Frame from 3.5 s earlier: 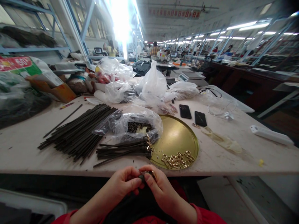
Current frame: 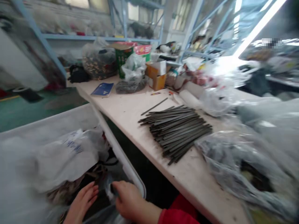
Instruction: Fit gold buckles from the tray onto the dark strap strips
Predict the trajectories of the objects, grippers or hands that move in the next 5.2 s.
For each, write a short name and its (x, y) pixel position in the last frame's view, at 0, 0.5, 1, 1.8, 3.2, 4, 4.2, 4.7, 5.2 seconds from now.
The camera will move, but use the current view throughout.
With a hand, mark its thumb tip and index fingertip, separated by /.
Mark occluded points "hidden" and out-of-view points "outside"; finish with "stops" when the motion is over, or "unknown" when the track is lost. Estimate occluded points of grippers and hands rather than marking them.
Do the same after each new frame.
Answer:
dark strap strip: hidden hidden hidden (234, 157) outside outside outside outside outside
left hand: (95, 186)/(96, 182) (207, 132)/(205, 129) (208, 123)/(203, 121) (239, 168)/(234, 168) outside outside outside outside outside

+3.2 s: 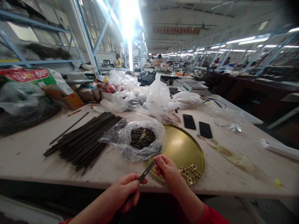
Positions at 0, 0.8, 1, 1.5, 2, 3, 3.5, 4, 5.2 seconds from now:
dark strap strip: (145, 174) (143, 180) (145, 183) (148, 178) (148, 176) (142, 168) (140, 168) (139, 173) (143, 175)
gold buckle: hidden hidden hidden hidden hidden (148, 175) (146, 179) (146, 180) (141, 180)
left hand: (141, 182)/(146, 185) (140, 185)/(145, 181) (145, 187)/(147, 196) (146, 183)/(146, 174) (148, 180)/(147, 191) (149, 173)/(144, 182) (147, 174)/(143, 181) (145, 179)/(143, 183) (141, 182)/(143, 183)
right hand: (157, 157)/(155, 163) (156, 169)/(156, 174) (150, 175)/(151, 180) (143, 182)/(143, 185) (171, 173)/(171, 169) (147, 175)/(150, 177) (146, 177)/(149, 181) (144, 180)/(146, 177) (143, 179)/(143, 176)

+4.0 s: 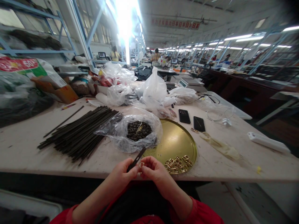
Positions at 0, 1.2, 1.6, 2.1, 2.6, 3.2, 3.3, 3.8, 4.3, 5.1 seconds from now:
dark strap strip: (135, 162) (138, 163) (140, 166) (134, 173) (135, 181) (138, 179) (138, 178) (137, 175) (136, 179) (129, 151)
gold buckle: (141, 167) (136, 167) (136, 171) (136, 174) (137, 180) (141, 178) (141, 177) (138, 172) (140, 173) (132, 150)
left hand: (140, 166)/(138, 170) (136, 169)/(138, 171) (138, 171)/(136, 175) (136, 172)/(131, 179) (139, 180)/(134, 184) (140, 180)/(137, 187) (139, 178)/(138, 186) (139, 174)/(140, 179) (136, 177)/(141, 160) (132, 149)/(132, 155)
right hand: (139, 167)/(141, 165) (138, 166)/(138, 164) (138, 168)/(140, 170) (139, 174)/(133, 174) (140, 185)/(141, 188) (142, 180)/(143, 178) (142, 178)/(143, 174) (142, 181)/(137, 176) (140, 172)/(144, 171) (143, 132)/(142, 131)

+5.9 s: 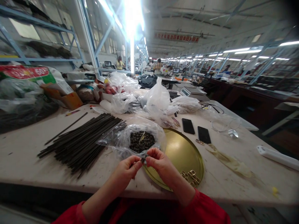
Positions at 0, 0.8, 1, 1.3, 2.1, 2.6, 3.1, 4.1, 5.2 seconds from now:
dark strap strip: (142, 161) (141, 167) (140, 168) (140, 172) (142, 185) (142, 190) (140, 199) (142, 199) (124, 166)
gold buckle: (144, 160) hidden hidden hidden (149, 182) (153, 185) (151, 193) (149, 202) (150, 165)
left hand: (144, 161)/(142, 167) (144, 170)/(146, 176) (142, 171)/(144, 166) (139, 175)/(141, 163) (141, 185)/(140, 172) (142, 197)/(142, 179) (143, 213)/(144, 189) (141, 203)/(142, 211) (103, 131)/(101, 129)
right hand: (146, 160)/(150, 157) (144, 166)/(147, 166) (142, 168)/(145, 165) (146, 171)/(140, 173) (146, 184)/(142, 177) (146, 185)/(146, 186) (144, 199)/(144, 199) (143, 208)/(138, 198) (151, 169)/(148, 162)

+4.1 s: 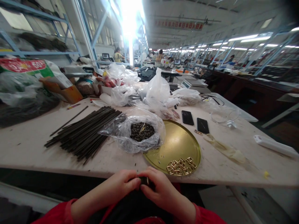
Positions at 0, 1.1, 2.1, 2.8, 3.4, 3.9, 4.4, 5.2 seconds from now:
dark strap strip: (142, 180) (125, 153) stops
gold buckle: (148, 181) (150, 153) stops
dark strap strip: hidden hidden (131, 148) (138, 150) (140, 163) (143, 169) (143, 161) (146, 154)
left hand: (140, 182)/(142, 189) (104, 123)/(102, 121) (132, 149)/(136, 150) (135, 152)/(138, 155) (138, 166)/(138, 172) (142, 174)/(140, 185) (142, 166)/(143, 165) (149, 158)/(148, 163)
right hand: (143, 186)/(138, 179) (151, 156)/(147, 150) (147, 134)/(145, 135) (151, 139)/(151, 142) (153, 155)/(152, 153) (142, 172)/(145, 168) (150, 169)/(150, 166) (163, 150)/(162, 149)

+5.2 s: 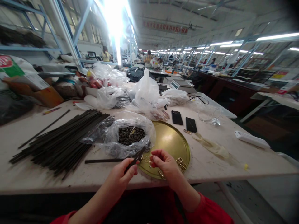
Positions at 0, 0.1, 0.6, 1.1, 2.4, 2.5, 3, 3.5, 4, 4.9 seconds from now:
dark strap strip: (133, 162) (132, 163) (125, 168) (126, 167) (126, 171) (126, 171) (126, 171) (128, 174) (129, 174) (132, 176)
gold buckle: (151, 159) (142, 164) (133, 178) (138, 171) (132, 171) (133, 170) (140, 164) (131, 177) (130, 179) (129, 181)
left hand: (137, 167)/(137, 172) (138, 166)/(136, 173) (133, 171)/(131, 178) (127, 172)/(126, 182) (133, 173)/(133, 177) (134, 172)/(133, 177) (125, 175)/(126, 183) (129, 178)/(130, 181) (131, 178)/(130, 180) (131, 181)/(129, 190)
right hand: (152, 156)/(152, 155) (146, 161)/(147, 158) (133, 176)/(137, 177) (136, 169)/(138, 165) (133, 174)/(134, 173) (133, 172)/(135, 172) (141, 163)/(144, 160) (132, 172)/(134, 169) (130, 177)/(132, 176) (129, 180)/(132, 181)

